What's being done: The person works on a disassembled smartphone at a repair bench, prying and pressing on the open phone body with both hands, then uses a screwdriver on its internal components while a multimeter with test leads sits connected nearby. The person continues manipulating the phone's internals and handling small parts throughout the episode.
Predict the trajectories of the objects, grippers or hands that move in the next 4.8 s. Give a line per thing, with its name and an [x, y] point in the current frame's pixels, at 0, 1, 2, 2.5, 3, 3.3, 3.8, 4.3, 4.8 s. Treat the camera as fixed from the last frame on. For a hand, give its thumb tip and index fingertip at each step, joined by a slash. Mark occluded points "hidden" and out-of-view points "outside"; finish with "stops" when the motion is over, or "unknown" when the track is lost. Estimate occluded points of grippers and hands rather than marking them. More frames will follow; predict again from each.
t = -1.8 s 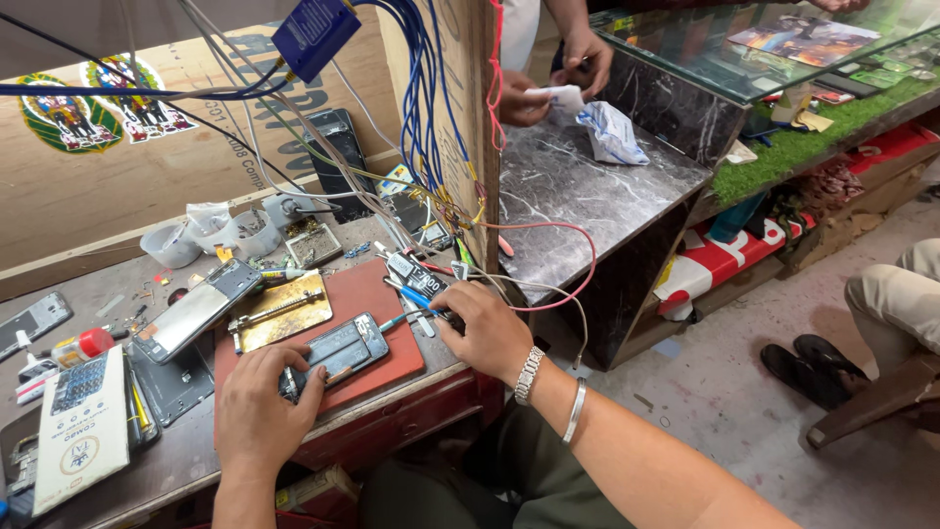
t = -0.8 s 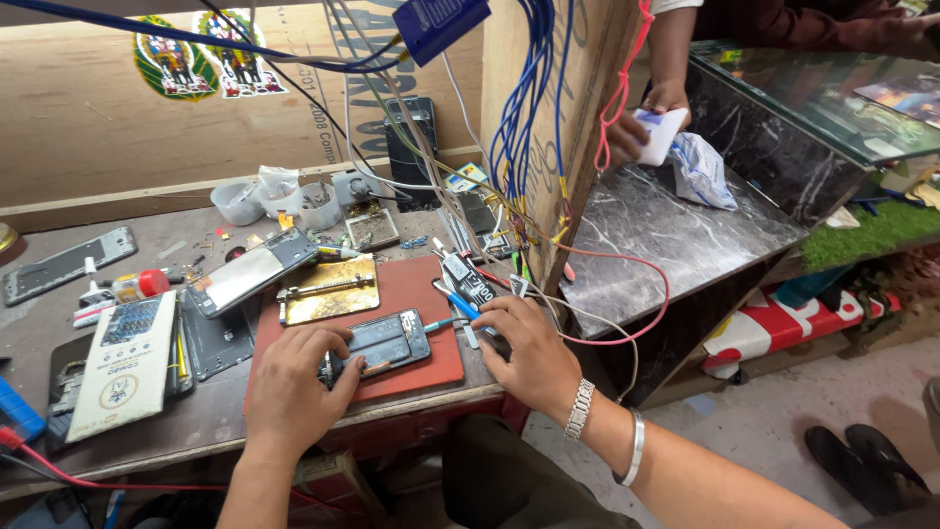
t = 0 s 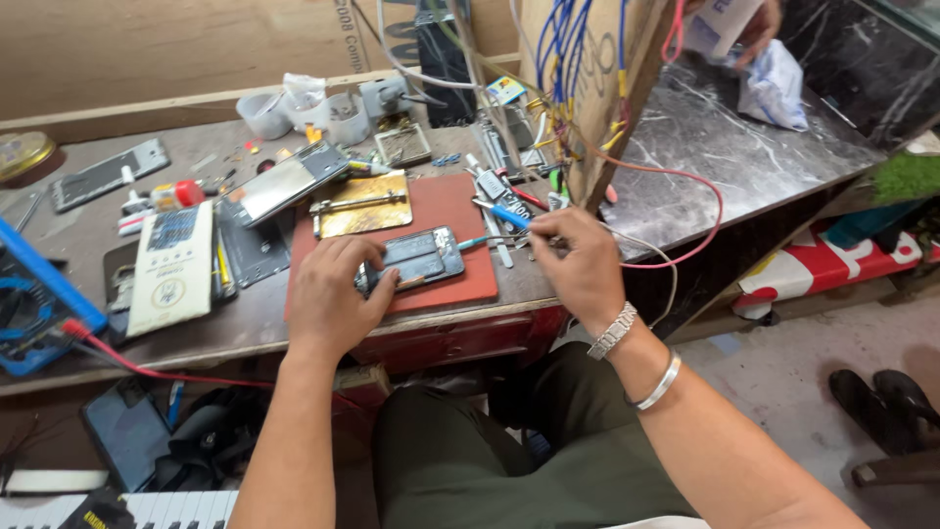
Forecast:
blue screwdriver: [511, 217] [470, 214] [458, 170] stops
metal tweezers: hidden hidden hidden hidden hidden hidden [766, 133] [715, 88] hidden
right hand: [531, 239]/[532, 226] [511, 227]/[504, 219] [475, 220]/[481, 186] [483, 206]/[482, 191] [490, 207]/[486, 196] [478, 191]/[480, 171] [747, 156]/[797, 110] [711, 87]/[714, 76] [784, 93]/[809, 79]

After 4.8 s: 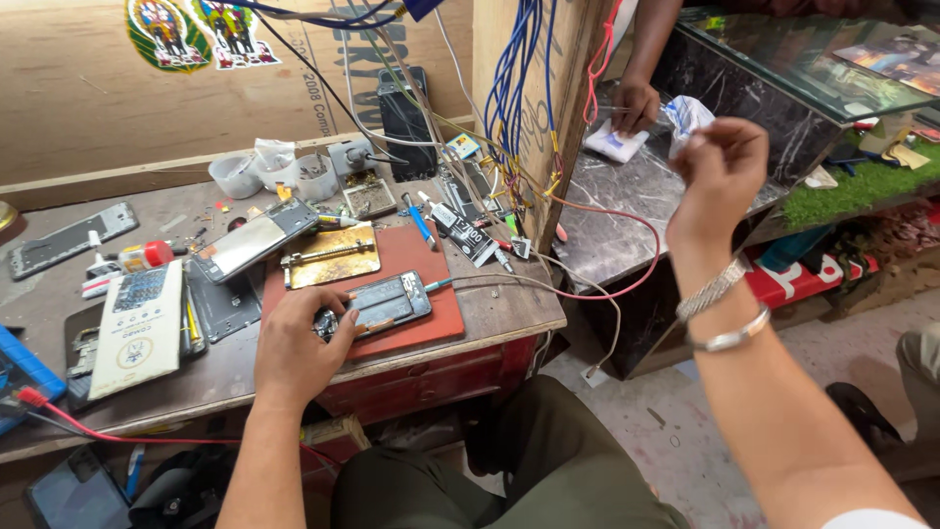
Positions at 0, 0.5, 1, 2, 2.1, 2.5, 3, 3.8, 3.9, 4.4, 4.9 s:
right hand: [688, 145]/[705, 134] [476, 276]/[474, 266] [469, 290]/[469, 281] stops

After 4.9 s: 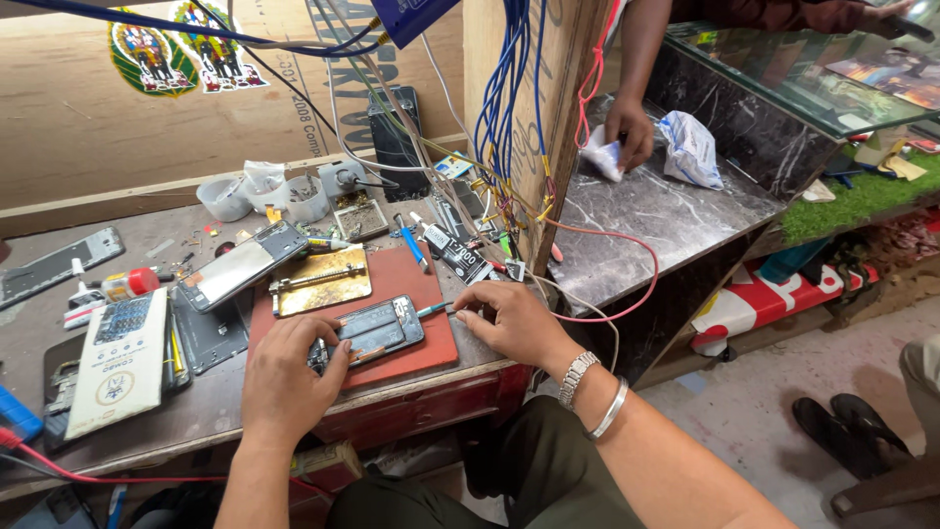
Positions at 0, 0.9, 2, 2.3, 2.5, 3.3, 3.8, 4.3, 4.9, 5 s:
right hand: [464, 317]/[461, 306] [463, 317]/[460, 307] [464, 316]/[461, 306] [463, 317]/[461, 307] [462, 317]/[459, 306] [462, 317]/[460, 307] [464, 317]/[461, 305] [626, 287]/[624, 281] [700, 166]/[675, 168] [680, 177]/[657, 177]

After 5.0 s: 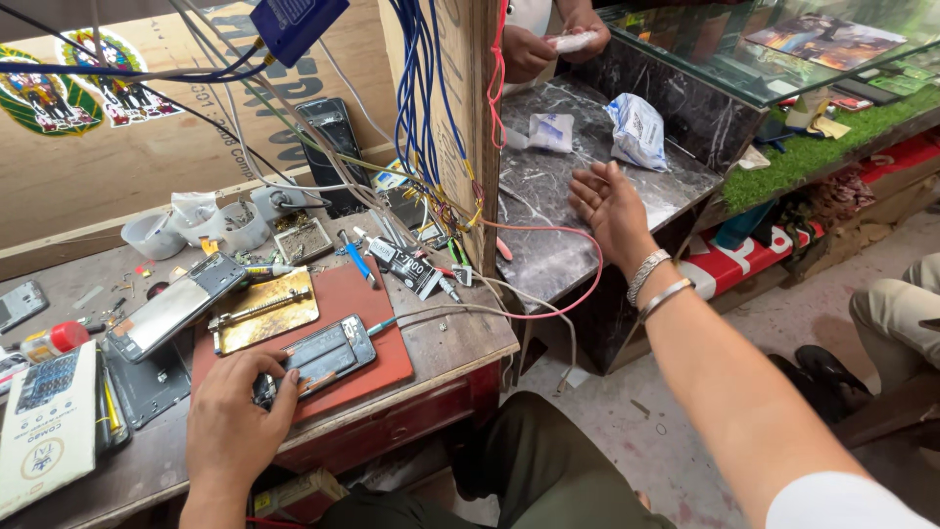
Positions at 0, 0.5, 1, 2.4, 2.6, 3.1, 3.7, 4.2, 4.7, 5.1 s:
right hand: [618, 159]/[598, 161] [568, 188]/[564, 185] [555, 203]/[554, 199] stops

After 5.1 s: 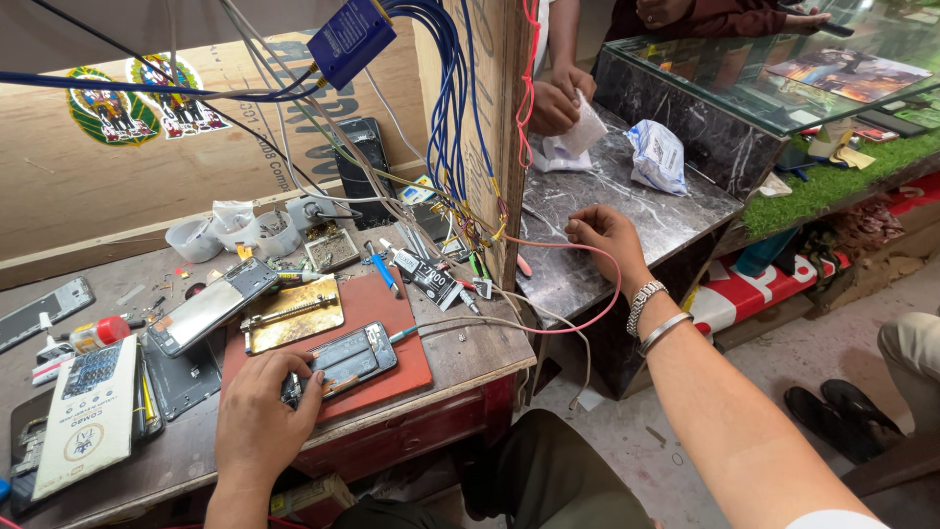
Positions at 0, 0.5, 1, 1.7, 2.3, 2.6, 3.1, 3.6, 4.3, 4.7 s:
right hand: [574, 223]/[572, 220] [574, 224]/[573, 220] [573, 223]/[571, 220] [573, 222]/[571, 220] [573, 224]/[571, 222] [573, 223]/[572, 220] [580, 214]/[590, 191] [576, 222]/[572, 213] [575, 222]/[570, 215] unknown

